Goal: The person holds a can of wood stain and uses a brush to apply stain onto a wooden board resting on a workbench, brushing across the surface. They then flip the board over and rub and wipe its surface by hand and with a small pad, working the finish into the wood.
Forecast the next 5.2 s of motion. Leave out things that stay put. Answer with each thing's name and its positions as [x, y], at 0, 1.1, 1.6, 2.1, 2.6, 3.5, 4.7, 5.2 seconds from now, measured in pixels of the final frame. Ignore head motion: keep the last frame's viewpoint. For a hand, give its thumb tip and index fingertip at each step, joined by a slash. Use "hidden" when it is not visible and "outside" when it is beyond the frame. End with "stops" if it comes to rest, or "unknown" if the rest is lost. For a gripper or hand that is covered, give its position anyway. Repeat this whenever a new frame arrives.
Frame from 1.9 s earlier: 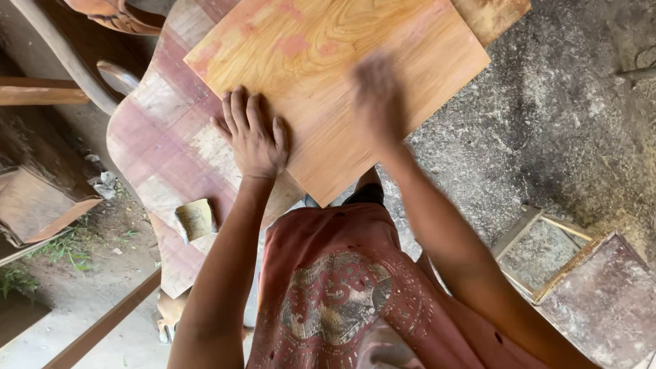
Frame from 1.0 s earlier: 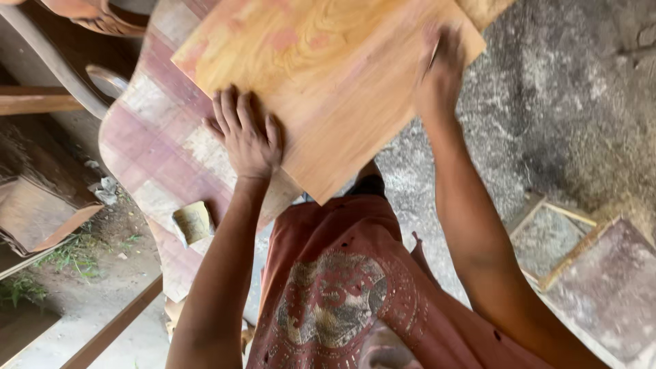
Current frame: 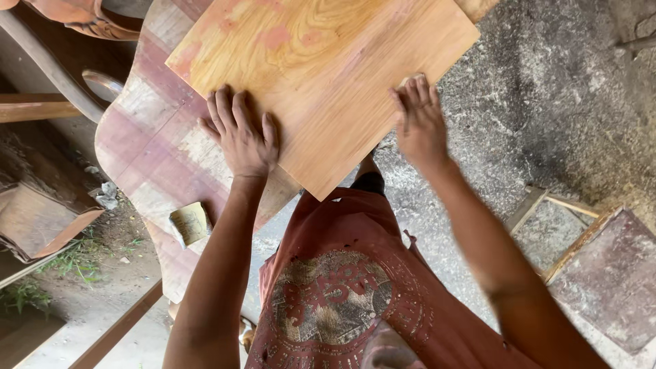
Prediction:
reddish sandpaper pad: [412, 86] [382, 28] [351, 56] outside [412, 16] outside [337, 27] outside
left hand: [270, 115]/[241, 91] [271, 112]/[243, 88] [272, 114]/[245, 92] [273, 113]/[246, 91] [274, 114]/[247, 92] [274, 113]/[248, 91] [242, 103]/[204, 86] [219, 86]/[163, 72]
right hand: [405, 86]/[402, 56] [348, 58]/[349, 27] [361, 44]/[349, 18] [378, 23]/outside [394, 29]/outside outside [325, 45]/[303, 20] outside

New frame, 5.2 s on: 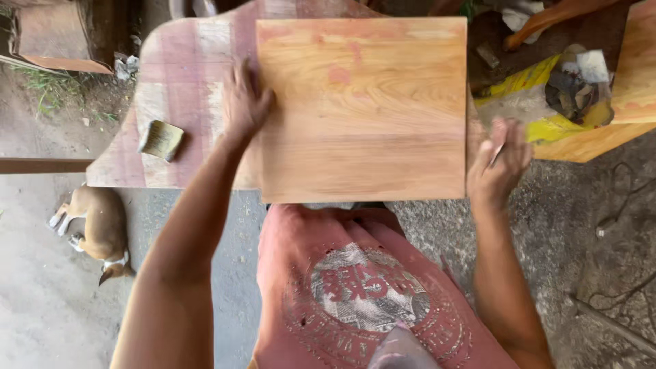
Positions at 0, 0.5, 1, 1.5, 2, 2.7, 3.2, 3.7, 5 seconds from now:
rectangular wooden board: [362, 110] [367, 120] [347, 138] [407, 130] [413, 129] [401, 122] [406, 123] [403, 123] [372, 119]
reddish sandpaper pad: [502, 141] [409, 213] [411, 161] [444, 223] [452, 196] [314, 100] [304, 97] [314, 109] [417, 153]
left hand: [275, 77]/[248, 36] [304, 66]/[265, 30] [272, 191]/[247, 199] [388, 220]/[380, 233] [294, 129]/[278, 116] [292, 129]/[282, 123] [294, 132]/[285, 128] [287, 140]/[290, 132] [301, 153]/[281, 134]
right hand: [469, 143]/[483, 125] [416, 209]/[399, 213] [400, 184]/[409, 167] [427, 227]/[433, 207] [423, 199]/[424, 180] [305, 125]/[297, 103] [307, 116]/[304, 110] [312, 131]/[301, 112] [388, 155]/[390, 137]

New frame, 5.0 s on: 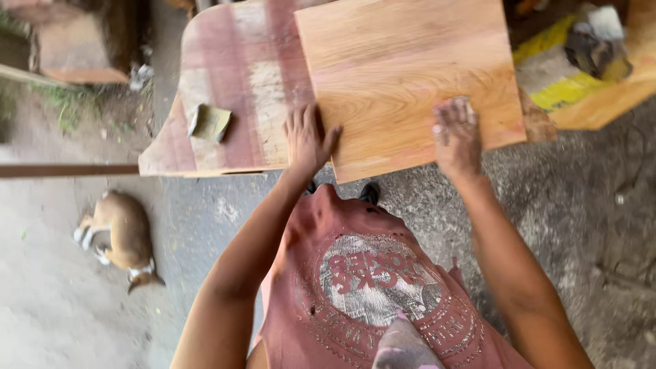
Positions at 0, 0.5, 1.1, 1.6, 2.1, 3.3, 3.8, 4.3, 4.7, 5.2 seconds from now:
rectangular wooden board: [412, 82] [372, 57] [373, 48] [391, 51] [387, 122] [396, 104] stops
reddish sandpaper pad: [455, 114] [366, 69] [351, 65] [374, 59] [440, 139] [461, 162] [474, 156] [387, 169] [466, 154] [435, 146]
left hand: [340, 127]/[317, 110] [326, 109]/[311, 92] [326, 112]/[313, 96] [320, 117]/[310, 101] [340, 128]/[311, 98] [355, 136]/[353, 98] [354, 139]/[352, 99] stops
right hand: [425, 119]/[425, 102] [341, 88]/[329, 76] [332, 86]/[320, 77] [366, 89]/[360, 73] [422, 141]/[423, 127] [434, 168]/[442, 152] [443, 156]/[452, 136] [395, 168]/[394, 154] [445, 155]/[457, 144] [440, 144]/[442, 129]

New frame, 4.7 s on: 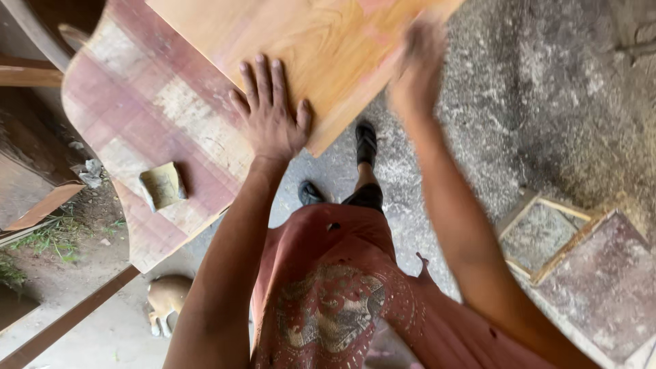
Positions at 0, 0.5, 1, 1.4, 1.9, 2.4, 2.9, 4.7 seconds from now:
reddish sandpaper pad: [424, 33] [387, 48] outside outside [406, 37] [361, 85] [348, 108] outside
right hand: [403, 49]/[408, 29] [390, 42]/[383, 23] outside outside [391, 50]/[399, 22] [358, 97]/[353, 70] [352, 112]/[336, 93] outside

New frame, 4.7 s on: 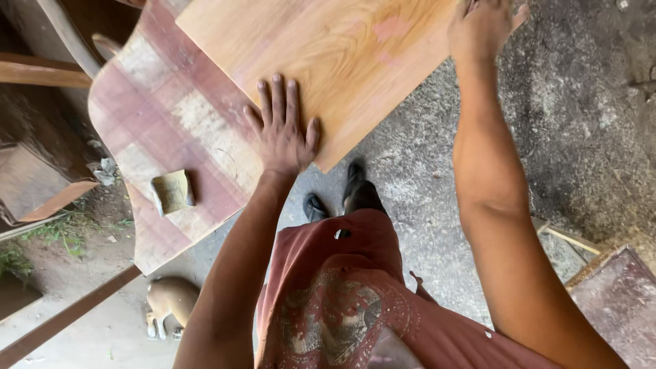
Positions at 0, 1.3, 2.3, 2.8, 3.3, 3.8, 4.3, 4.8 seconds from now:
reddish sandpaper pad: [476, 5] [445, 35] [474, 6] [429, 35] [459, 16] outside [421, 45] [331, 144]
left hand: [315, 119]/[289, 81] [293, 115]/[275, 73] [297, 112]/[279, 70] [299, 114]/[281, 71] [300, 111]/[282, 69] [302, 111]/[284, 67] stops
right hand: outside [436, 21]/outside [450, 17]/outside [417, 24]/outside unknown

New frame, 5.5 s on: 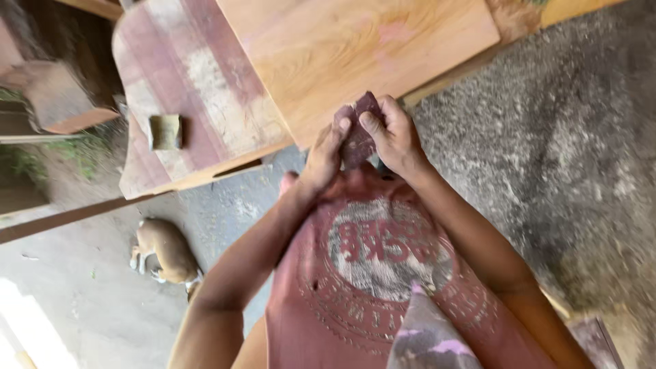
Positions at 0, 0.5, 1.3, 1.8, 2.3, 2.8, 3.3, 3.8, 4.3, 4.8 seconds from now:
rectangular wooden board: [348, 36] [333, 35] [331, 31] [335, 29] [334, 25] [333, 28] [336, 28] [338, 28] [331, 34] [334, 34]
reddish sandpaper pad: [358, 127] [332, 103] [313, 97] [334, 84] [394, 56] [395, 57] [336, 84] [307, 76] [381, 28] [385, 27]
left hand: [348, 119]/[363, 110] [356, 114]/[366, 85] [345, 105]/[356, 79] [355, 94]/[363, 67] [389, 89]/[399, 60] [387, 84]/[400, 56] [361, 96]/[377, 68] [339, 81]/[353, 55] [381, 50]/[397, 15] [380, 50]/[394, 22]
right hand: [375, 106]/[376, 104] [421, 10]/outside [425, 17]/outside [429, 10]/outside [427, 14]/outside [427, 15]/outside [426, 16]/outside [427, 18]/outside stops

